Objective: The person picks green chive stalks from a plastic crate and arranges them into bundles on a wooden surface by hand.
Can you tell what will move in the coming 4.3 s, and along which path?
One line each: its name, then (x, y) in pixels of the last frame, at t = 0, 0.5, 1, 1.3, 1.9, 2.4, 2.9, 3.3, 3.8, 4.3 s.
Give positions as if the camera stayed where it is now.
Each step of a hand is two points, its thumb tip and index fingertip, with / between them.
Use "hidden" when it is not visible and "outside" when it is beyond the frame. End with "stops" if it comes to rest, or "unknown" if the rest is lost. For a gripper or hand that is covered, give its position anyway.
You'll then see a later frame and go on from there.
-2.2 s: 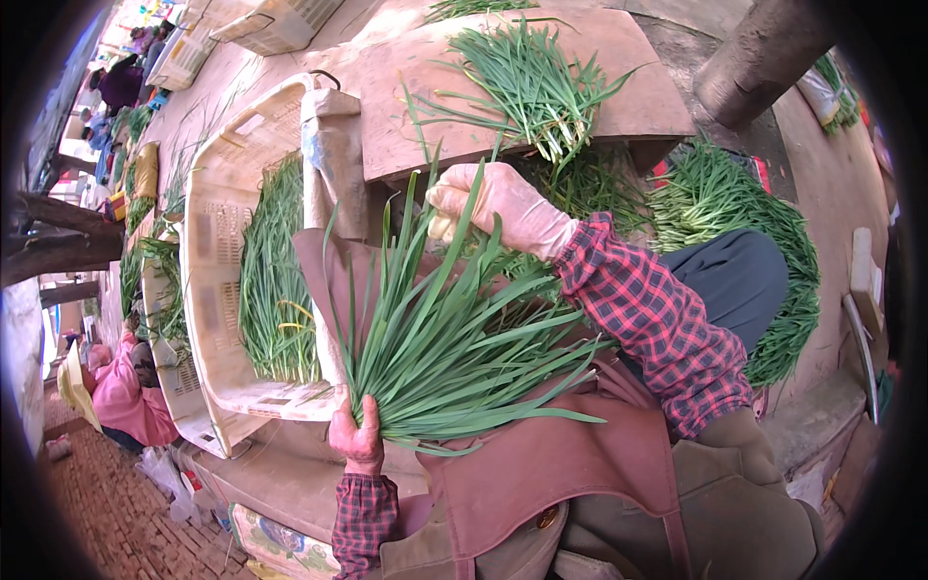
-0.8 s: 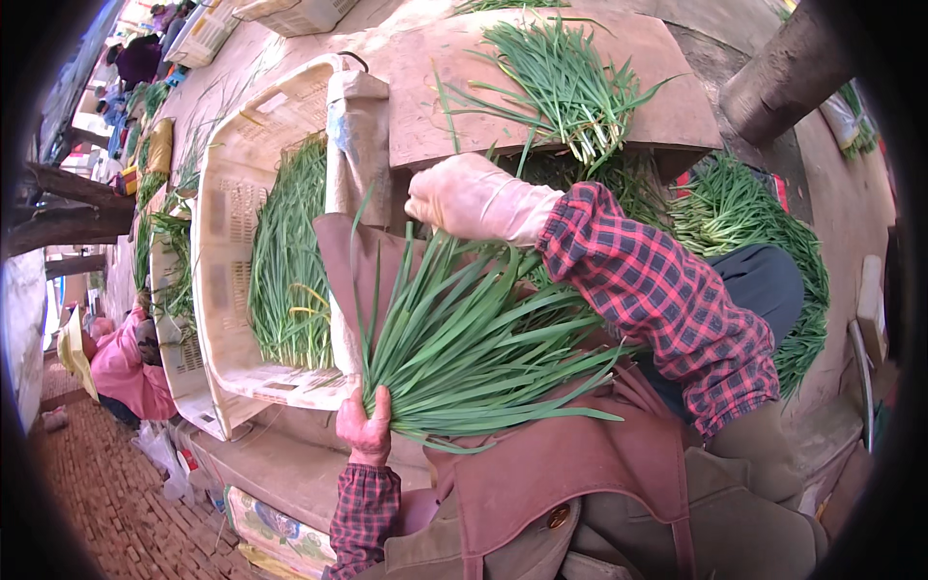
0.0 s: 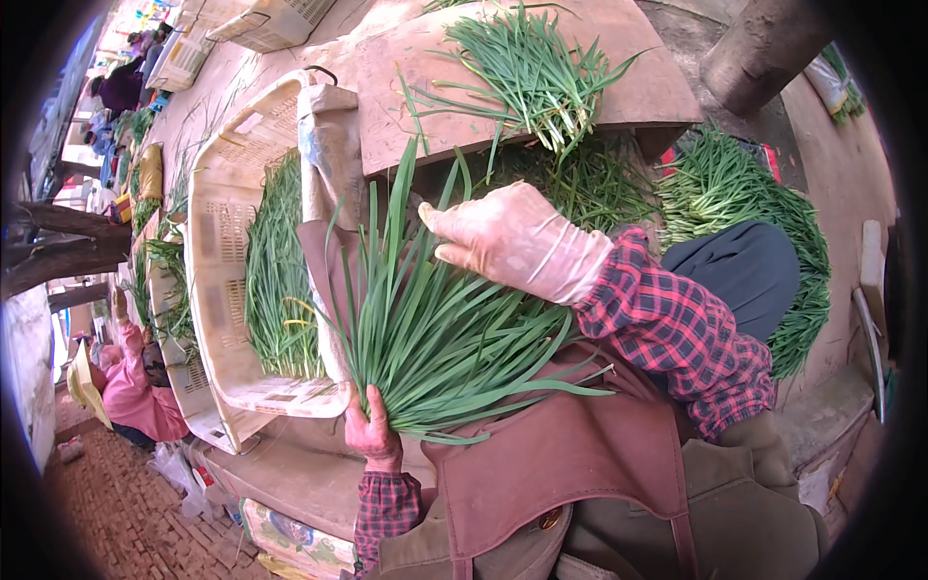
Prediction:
left hand: (374, 401)/(366, 382) (378, 402)/(369, 387) (378, 403)/(366, 388) (380, 401)/(368, 387) (380, 402)/(366, 388) (381, 402)/(368, 387) (384, 401)/(367, 388) (387, 400)/(366, 386) stops
right hand: (443, 249)/(439, 227) (502, 157)/(504, 170) (471, 205)/(482, 176) (467, 193)/(468, 194) (445, 196)/(445, 186) (442, 222)/(451, 193) (544, 121)/(534, 137) (483, 243)/(494, 230) (547, 155)/(540, 162) (512, 188)/(527, 198)

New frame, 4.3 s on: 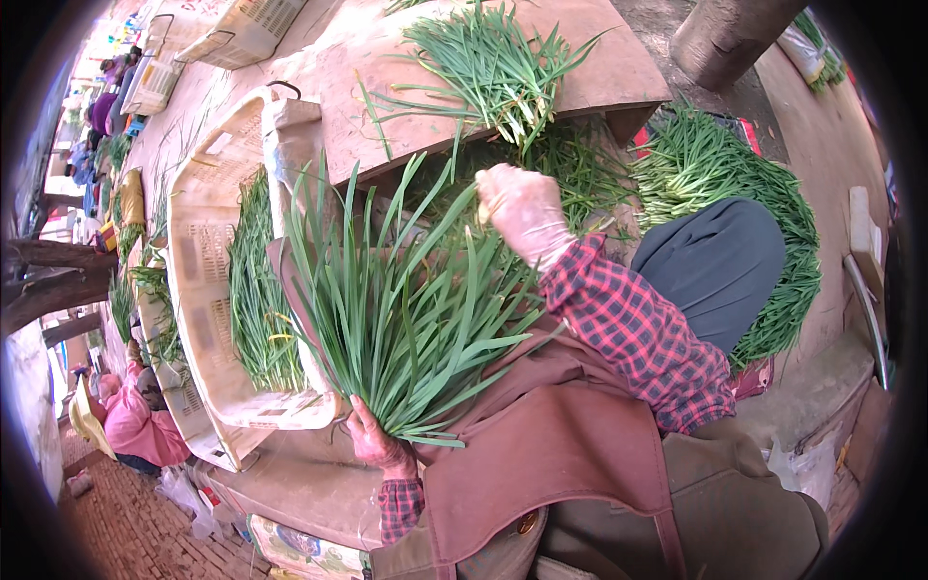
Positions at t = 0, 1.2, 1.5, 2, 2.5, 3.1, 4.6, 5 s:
fanned bunch of green chives: (397, 331) (379, 332) (378, 333) (378, 332) (389, 331) (395, 326) (384, 329) (376, 329)
right hand: (472, 188)/(489, 196) (408, 296)/(403, 285) (412, 310)/(413, 290) (399, 327)/(402, 310) (439, 218)/(432, 235) (558, 181)/(542, 177) (442, 302)/(440, 287) (421, 322)/(425, 310)

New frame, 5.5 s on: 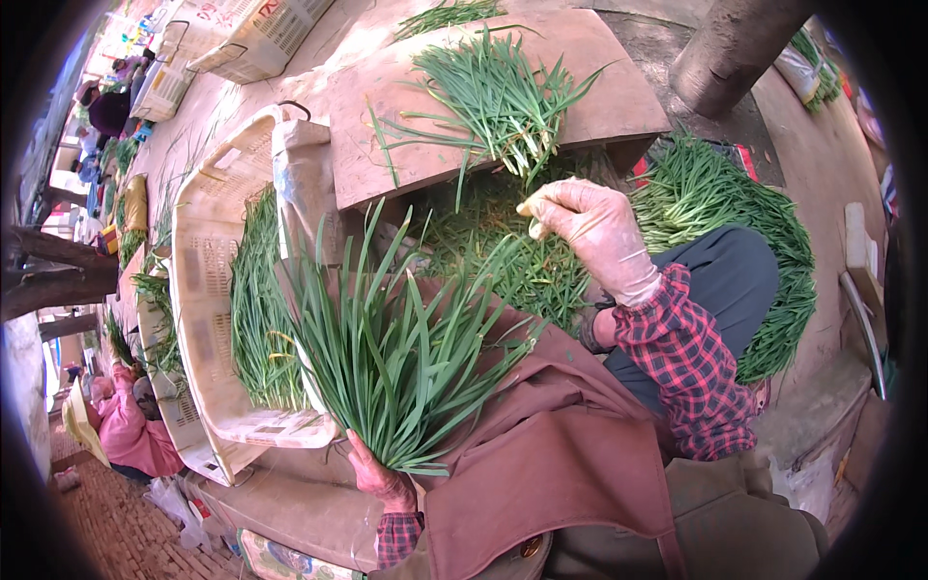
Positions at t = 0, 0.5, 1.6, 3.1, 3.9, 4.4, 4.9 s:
right hand: (536, 212)/(531, 203) (464, 266)/(469, 265) (459, 333)/(464, 306) (504, 287)/(509, 300) (521, 307)/(522, 295) (517, 322)/(511, 332) (481, 379)/(479, 371)

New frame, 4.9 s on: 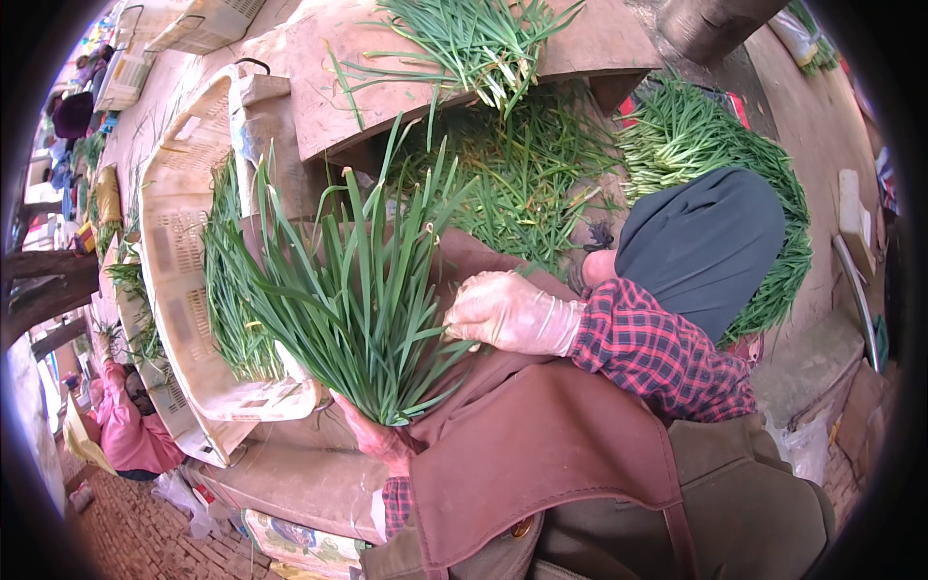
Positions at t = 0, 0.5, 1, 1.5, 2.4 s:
fanned bunch of green chives: (360, 304) (224, 332) (373, 310) (380, 315) (376, 324)
left hand: (378, 390)/(333, 388) (309, 411)/(300, 406) (407, 422)/(405, 410) (407, 434)/(406, 422) (403, 440)/(404, 421)
right hand: (462, 332)/(460, 323) (509, 197)/(496, 197) (538, 181)/(529, 151) (462, 243)/(444, 216) (389, 286)/(373, 242)

